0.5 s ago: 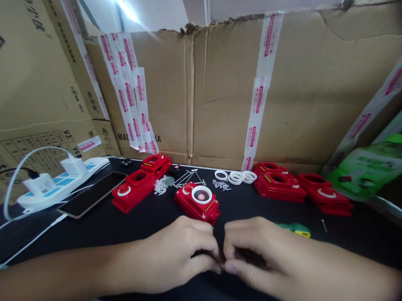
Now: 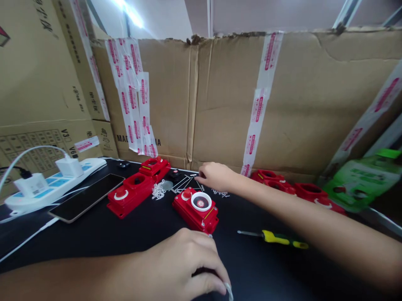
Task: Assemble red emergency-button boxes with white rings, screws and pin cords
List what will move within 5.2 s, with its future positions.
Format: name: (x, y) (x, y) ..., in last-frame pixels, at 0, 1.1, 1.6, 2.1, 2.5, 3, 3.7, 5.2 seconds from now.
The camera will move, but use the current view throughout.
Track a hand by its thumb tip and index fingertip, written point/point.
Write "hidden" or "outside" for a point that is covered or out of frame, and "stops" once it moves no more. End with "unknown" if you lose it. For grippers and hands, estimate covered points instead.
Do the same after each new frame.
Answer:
white cord loop: (229, 289) hidden (214, 272) (225, 260) (210, 249) (220, 251) (215, 247) (216, 249)
T-shaped metal pin: hidden (173, 264) (173, 264) (196, 253) (196, 248) (185, 240) (185, 242) (184, 247)
T-shaped metal pin: hidden (272, 207) (295, 196) (264, 214) (236, 238) (236, 259) (233, 263) (232, 265)
right hand: (198, 182)/(198, 175) (267, 205)/(273, 210) (290, 192)/(292, 197) (265, 219)/(258, 234) (241, 241)/(231, 252) (241, 263)/(233, 277) (237, 265)/(231, 286) (237, 265)/(234, 295)

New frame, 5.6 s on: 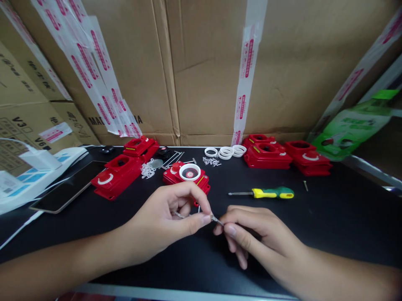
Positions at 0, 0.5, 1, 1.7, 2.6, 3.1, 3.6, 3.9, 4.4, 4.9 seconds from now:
white cord loop: (203, 212) (203, 212) (199, 219) (201, 203) hidden hidden hidden (196, 216) (214, 218) (214, 215)
T-shaped metal pin: (179, 215) (181, 211) (182, 225) hidden hidden hidden hidden hidden hidden hidden
T-shaped metal pin: (220, 222) (221, 220) (219, 228) (218, 236) (217, 239) (217, 237) (217, 230) (218, 226) (224, 215) (223, 212)
left hand: (213, 217)/(204, 216) (210, 217)/(206, 213) (204, 224)/(213, 224) (208, 236)/(211, 241) (198, 233)/(206, 245) (202, 229)/(206, 242) (198, 222)/(202, 234) (201, 225)/(206, 231) (200, 229)/(203, 235) (205, 229)/(204, 230)
right hand: (223, 223)/(222, 244) (224, 224)/(232, 249) (224, 230)/(233, 253) (223, 238)/(226, 257) (221, 243)/(222, 258) (222, 241)/(221, 257) (223, 231)/(223, 248) (226, 227)/(226, 239) (233, 221)/(240, 230) (230, 213)/(238, 222)

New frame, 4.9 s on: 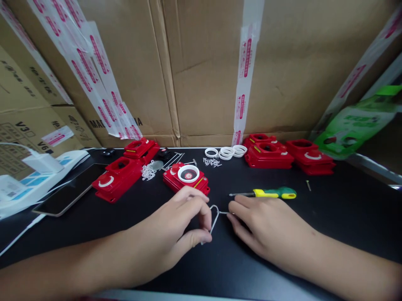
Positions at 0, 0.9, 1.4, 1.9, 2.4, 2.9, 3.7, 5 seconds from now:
red button box with white ring: (186, 179) (186, 179) (186, 179) (186, 179) (186, 179) (186, 179) (186, 179) (193, 189)
white cord loop: (214, 217) (223, 222) (221, 212) (210, 208) (214, 223) (219, 220) stops
T-shaped metal pin: (224, 213) hidden hidden (227, 210) hidden hidden (214, 213) hidden
left hand: (205, 231)/(205, 232) (215, 237)/(226, 225) (213, 224)/(223, 231) (211, 221)/(218, 218) (217, 236)/(224, 226) (218, 235)/(220, 223) (210, 235)/(216, 242) (213, 224)/(221, 224)
right hand: (231, 214)/(239, 224) (224, 211)/(224, 217) (218, 212)/(226, 213) (230, 198)/(224, 184) (218, 215)/(214, 214) (225, 207)/(229, 210) (231, 211)/(221, 209) (229, 233)/(227, 243)

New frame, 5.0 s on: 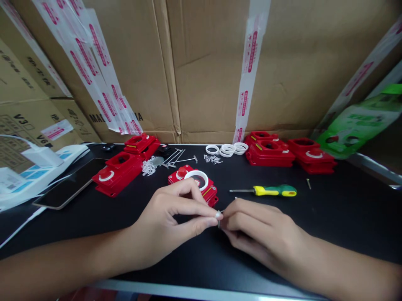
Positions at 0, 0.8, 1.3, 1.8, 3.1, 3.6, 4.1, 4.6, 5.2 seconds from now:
red button box with white ring: (194, 184) (196, 175) stops
white cord loop: (219, 217) (220, 208) (221, 217) (219, 223) (221, 222) (219, 220) (221, 220) (220, 221) (216, 215)
T-shaped metal pin: hidden hidden (216, 204) (230, 202) (218, 203) stops
left hand: (214, 219)/(222, 219) (209, 209)/(216, 214) (214, 221)/(225, 222) (214, 213)/(221, 215) (219, 228)/(222, 228) (218, 224)/(221, 227) (215, 225)/(219, 222) (214, 221)/(216, 221) (217, 222)/(217, 214)
right hand: (229, 228)/(227, 238) (239, 205)/(229, 205) (229, 211)/(223, 216) (233, 225)/(222, 232) (224, 217)/(222, 224) (226, 223)/(218, 225) (228, 218)/(226, 225) (226, 229)/(222, 232) (216, 216)/(220, 226)

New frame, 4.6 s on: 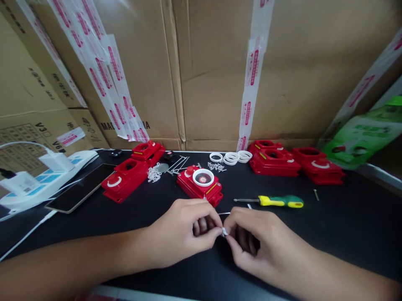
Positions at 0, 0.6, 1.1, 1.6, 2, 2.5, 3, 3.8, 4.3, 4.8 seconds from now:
white cord loop: (224, 232) (220, 225) (223, 226) (223, 225) (223, 223) (222, 225) (222, 226) stops
left hand: (219, 232)/(221, 232) (222, 233)/(222, 225) (224, 229)/(219, 231) (225, 223)/(220, 229) (225, 235)/(221, 232) (221, 232)/(215, 234) (221, 234)/(218, 231) (221, 234)/(218, 235) stops
right hand: (231, 240)/(227, 244) (220, 226)/(225, 237) (222, 221)/(224, 231) (226, 233)/(229, 235) (222, 229)/(230, 230) (221, 232)/(231, 231) (227, 228)/(232, 235) (232, 233)/(231, 239) (233, 232)/(225, 236) (233, 233)/(226, 236)

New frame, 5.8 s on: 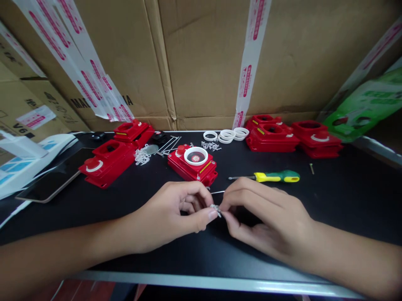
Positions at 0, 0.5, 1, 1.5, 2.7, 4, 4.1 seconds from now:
right hand: (228, 208)/(224, 212) (228, 210)/(224, 216) (221, 218)/(221, 215) (212, 218)/(219, 210) (212, 220)/(231, 218) (210, 229)/(223, 216) (210, 229)/(222, 217)

